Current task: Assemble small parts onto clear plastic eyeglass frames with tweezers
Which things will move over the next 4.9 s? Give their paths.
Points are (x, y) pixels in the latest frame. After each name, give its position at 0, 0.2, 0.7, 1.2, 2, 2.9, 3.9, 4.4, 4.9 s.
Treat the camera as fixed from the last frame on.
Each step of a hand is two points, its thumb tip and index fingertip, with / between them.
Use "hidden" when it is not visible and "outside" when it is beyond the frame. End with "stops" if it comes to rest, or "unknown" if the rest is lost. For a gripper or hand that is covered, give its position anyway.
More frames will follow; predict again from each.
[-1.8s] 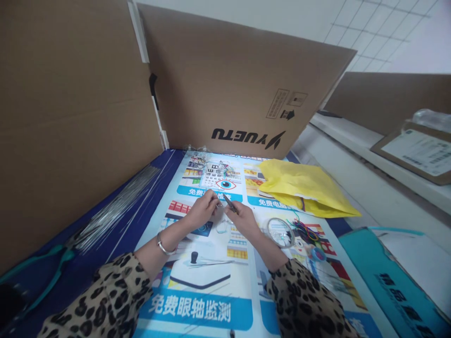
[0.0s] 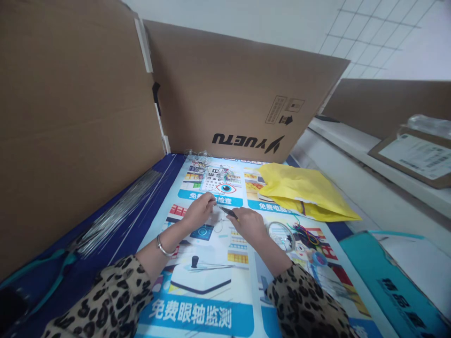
left hand: (213, 202)/(214, 206) (212, 202)/(215, 204) (213, 202)/(215, 204) (212, 200)/(212, 204) (214, 205)/(215, 206) (217, 208)/(219, 211) stops

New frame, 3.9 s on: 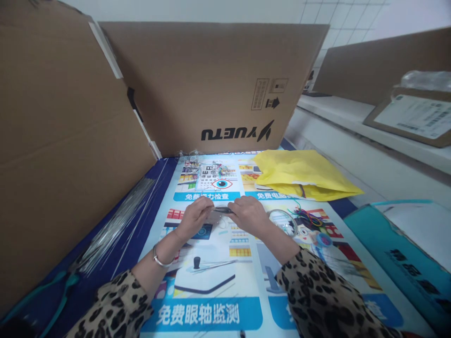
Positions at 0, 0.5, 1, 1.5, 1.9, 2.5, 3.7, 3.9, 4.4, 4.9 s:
small dark pliers with yellow handles: (228, 210) (228, 211) (229, 211) (228, 217) (229, 215) (230, 214) (226, 222) (226, 222) (226, 221) (227, 216)
thin clear frame piece with wire loops: (214, 209) (215, 210) (215, 210) (215, 217) (214, 214) (213, 214) (213, 220) (213, 220) (213, 219) (210, 214)
left hand: (212, 207)/(214, 211) (211, 208)/(214, 212) (212, 208)/(214, 212) (215, 213)/(213, 218) (210, 212)/(210, 215) (210, 208)/(208, 210) (213, 217)/(210, 219) (213, 217)/(211, 219) (212, 216)/(210, 217) (206, 211)/(205, 213)
right hand: (227, 215)/(232, 210) (227, 215)/(233, 211) (227, 216)/(234, 212) (226, 224)/(230, 219) (226, 221)/(227, 217) (232, 216)/(232, 216) (225, 226)/(223, 222) (224, 226)/(224, 223) (225, 223)/(225, 220) (223, 220)/(226, 220)

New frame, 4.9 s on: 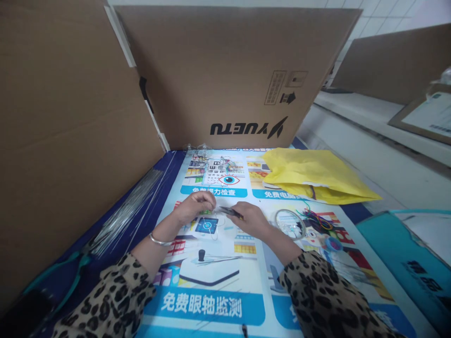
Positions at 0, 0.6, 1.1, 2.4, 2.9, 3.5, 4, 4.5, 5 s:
small dark pliers with yellow handles: (233, 212) (234, 212) (233, 215) (233, 214) (239, 206) (232, 212) (231, 202) (223, 199) (223, 200)
left hand: (213, 206)/(212, 207) (218, 205)/(215, 206) (220, 210)/(218, 211) (220, 207)/(217, 209) (214, 197)/(214, 195) (222, 222)/(226, 211) (212, 208)/(217, 208) (210, 213)/(215, 213) (210, 212)/(217, 209)
right hand: (229, 215)/(231, 216) (235, 215)/(232, 213) (236, 217)/(230, 215) (234, 216)/(231, 214) (241, 209)/(236, 201) (229, 214)/(226, 209) (226, 205)/(228, 206) (224, 203)/(226, 204) (225, 203)/(226, 204)

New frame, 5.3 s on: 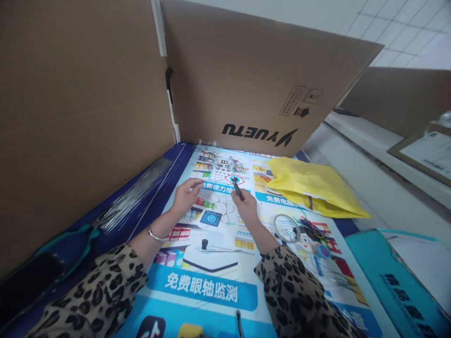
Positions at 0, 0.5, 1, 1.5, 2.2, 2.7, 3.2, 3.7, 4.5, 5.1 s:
small dark pliers with yellow handles: (238, 192) (233, 197) (238, 192) (239, 189) (244, 188) (236, 192) (238, 198) (237, 201) stops
left hand: (202, 185)/(205, 183) (210, 205)/(208, 202) (204, 198)/(205, 197) (224, 225)/(228, 205) (219, 223)/(220, 202) (211, 208)/(211, 195) (216, 295)/(222, 251) (213, 259)/(221, 251) (221, 242)/(228, 241) (223, 245)/(231, 241)
right hand: (235, 192)/(234, 195) (230, 198)/(230, 200) (232, 194)/(231, 196) (235, 193)/(234, 193) (240, 192)/(237, 191) (232, 195)/(231, 190) (233, 201)/(234, 200) (230, 204)/(234, 204) stops

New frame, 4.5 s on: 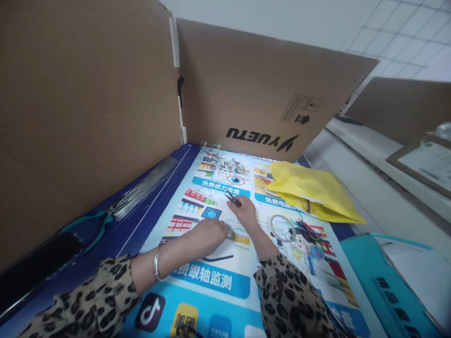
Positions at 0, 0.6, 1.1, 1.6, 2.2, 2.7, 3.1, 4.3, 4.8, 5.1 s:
small dark pliers with yellow handles: (235, 201) (237, 202) (234, 205) (217, 209) (224, 211) (227, 211) (240, 193) (232, 178) (231, 176) (235, 173)
thin silver wire strand: hidden hidden hidden hidden hidden (231, 238) (226, 199) (224, 174) stops
left hand: (218, 235)/(225, 236) (220, 237)/(228, 235) (218, 240)/(219, 245) (220, 241)/(219, 246) (216, 242)/(214, 249) (213, 240)/(214, 247) (211, 202)/(213, 206) (218, 178)/(220, 181) stops
right hand: (229, 203)/(232, 204) (230, 202)/(232, 202) (227, 207)/(226, 205) (216, 212)/(209, 203) (219, 213)/(219, 211) (221, 211)/(223, 215) (233, 199)/(232, 200) (231, 182)/(230, 183) (230, 181)/(230, 181) (230, 178)/(230, 179)

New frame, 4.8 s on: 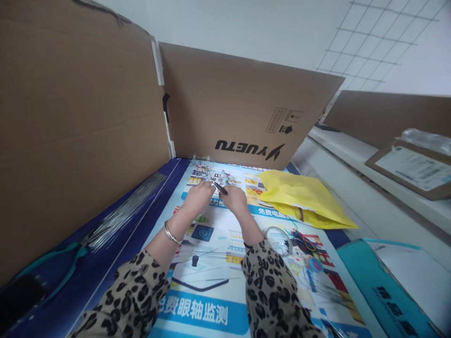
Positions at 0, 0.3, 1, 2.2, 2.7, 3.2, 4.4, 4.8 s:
small dark pliers with yellow handles: (222, 190) (226, 186) (230, 184) (230, 188) (236, 186) (247, 190) (232, 200) (230, 198)
left hand: (209, 192)/(212, 194) (207, 191)/(211, 193) (213, 182)/(211, 183) (215, 183)/(214, 185) (208, 172)/(205, 176) (207, 175)/(203, 177) (208, 172)/(208, 179) (214, 179)/(212, 182)
right hand: (221, 194)/(221, 195) (220, 192)/(220, 192) (218, 186)/(221, 186) (221, 185)/(221, 187) (229, 183)/(226, 189) (242, 189)/(238, 194) (226, 200)/(228, 200) (227, 199)/(231, 197)

